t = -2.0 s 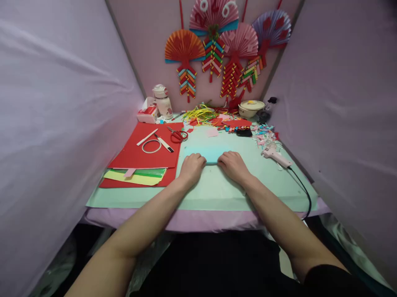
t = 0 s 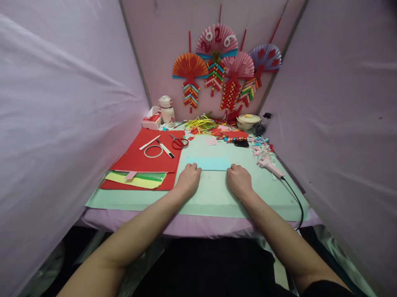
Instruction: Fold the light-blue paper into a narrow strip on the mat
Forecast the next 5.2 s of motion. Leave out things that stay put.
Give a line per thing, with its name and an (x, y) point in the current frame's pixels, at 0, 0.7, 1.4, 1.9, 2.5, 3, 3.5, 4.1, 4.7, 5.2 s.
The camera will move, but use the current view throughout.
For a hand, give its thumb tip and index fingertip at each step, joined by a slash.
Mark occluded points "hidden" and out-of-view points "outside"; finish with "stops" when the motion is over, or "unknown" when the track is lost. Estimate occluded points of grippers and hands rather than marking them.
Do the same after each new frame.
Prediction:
light-blue paper: (212, 164) (213, 163) (202, 137) (195, 145) (202, 146) (205, 146) (205, 146) (207, 148) (209, 152) (211, 160)
left hand: (199, 173)/(199, 174) (198, 170)/(196, 171) (206, 151)/(204, 154) (203, 151)/(200, 152) (186, 146)/(184, 149) (182, 147)/(185, 146) (180, 146)/(185, 145) (185, 150)/(188, 148) (204, 157)/(202, 149) (206, 166)/(206, 167)
right hand: (232, 174)/(230, 176) (230, 168)/(230, 170) (214, 149)/(220, 144) (209, 159)/(213, 159) (217, 154)/(221, 151) (221, 153)/(225, 150) (223, 152)/(228, 149) (215, 157)/(216, 146) (217, 155)/(216, 157) (214, 165)/(213, 166)

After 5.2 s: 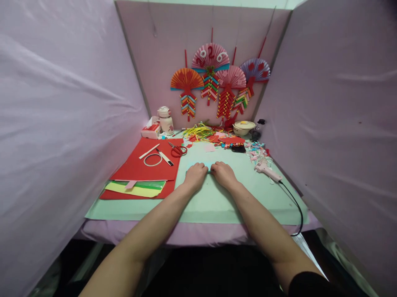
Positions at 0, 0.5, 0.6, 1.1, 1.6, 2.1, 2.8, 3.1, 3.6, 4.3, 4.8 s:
left hand: (205, 172)/(206, 173) (203, 173)/(201, 173) (202, 173)/(201, 173) (196, 171)/(194, 172) (196, 169)/(189, 171) (194, 169)/(188, 170) (194, 169)/(188, 170) (207, 166)/(204, 168) (210, 171)/(208, 171) (210, 170)/(203, 169) (203, 170)/(196, 168)
right hand: (214, 171)/(212, 172) (214, 173)/(215, 173) (214, 173)/(215, 173) (217, 171)/(221, 174) (223, 171)/(227, 173) (223, 171)/(228, 174) (225, 170)/(231, 174) (226, 170)/(231, 173) (220, 170)/(222, 172) (219, 170)/(227, 173) (219, 169)/(228, 172)

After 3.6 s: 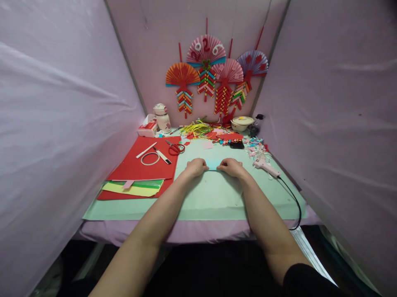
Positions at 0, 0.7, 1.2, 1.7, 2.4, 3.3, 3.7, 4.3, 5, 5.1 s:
left hand: (208, 168)/(206, 169) (208, 167)/(201, 167) (200, 167)/(194, 166) (193, 170)/(193, 168) (199, 171)/(203, 168) (198, 174)/(203, 171) (194, 176)/(200, 171) (190, 175)/(192, 175) stops
right hand: (218, 167)/(220, 169) (217, 167)/(225, 170) (217, 167)/(226, 169) (221, 167)/(227, 170) (219, 168)/(215, 168) (215, 174)/(212, 172) (223, 176)/(219, 175) (222, 174)/(223, 176) (228, 174)/(226, 176) (228, 173)/(226, 175)

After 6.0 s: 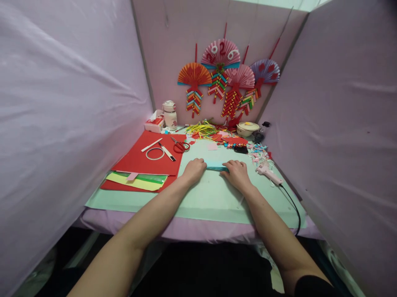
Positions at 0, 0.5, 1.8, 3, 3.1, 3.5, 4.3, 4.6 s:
right hand: (222, 170)/(223, 165) (216, 165)/(216, 167) (213, 165)/(212, 165) stops

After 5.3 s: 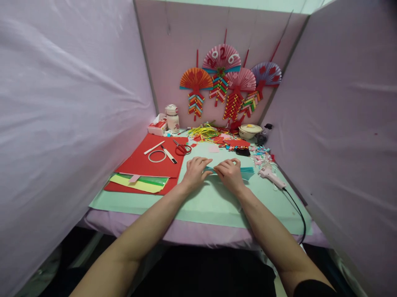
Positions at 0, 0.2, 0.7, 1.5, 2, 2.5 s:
light-blue paper: (225, 170) (217, 170) (213, 171) (213, 170) (212, 170) (208, 167)
left hand: (210, 170)/(213, 162) (206, 167)/(208, 168) (209, 168)/(211, 170) (209, 168)/(211, 171) (205, 167)/(208, 168) (201, 165)/(205, 166)
right hand: (214, 168)/(214, 170) (213, 168)/(213, 167) (213, 168)/(214, 171) (216, 168)/(217, 170) (218, 166)/(222, 170) (223, 165)/(224, 168)

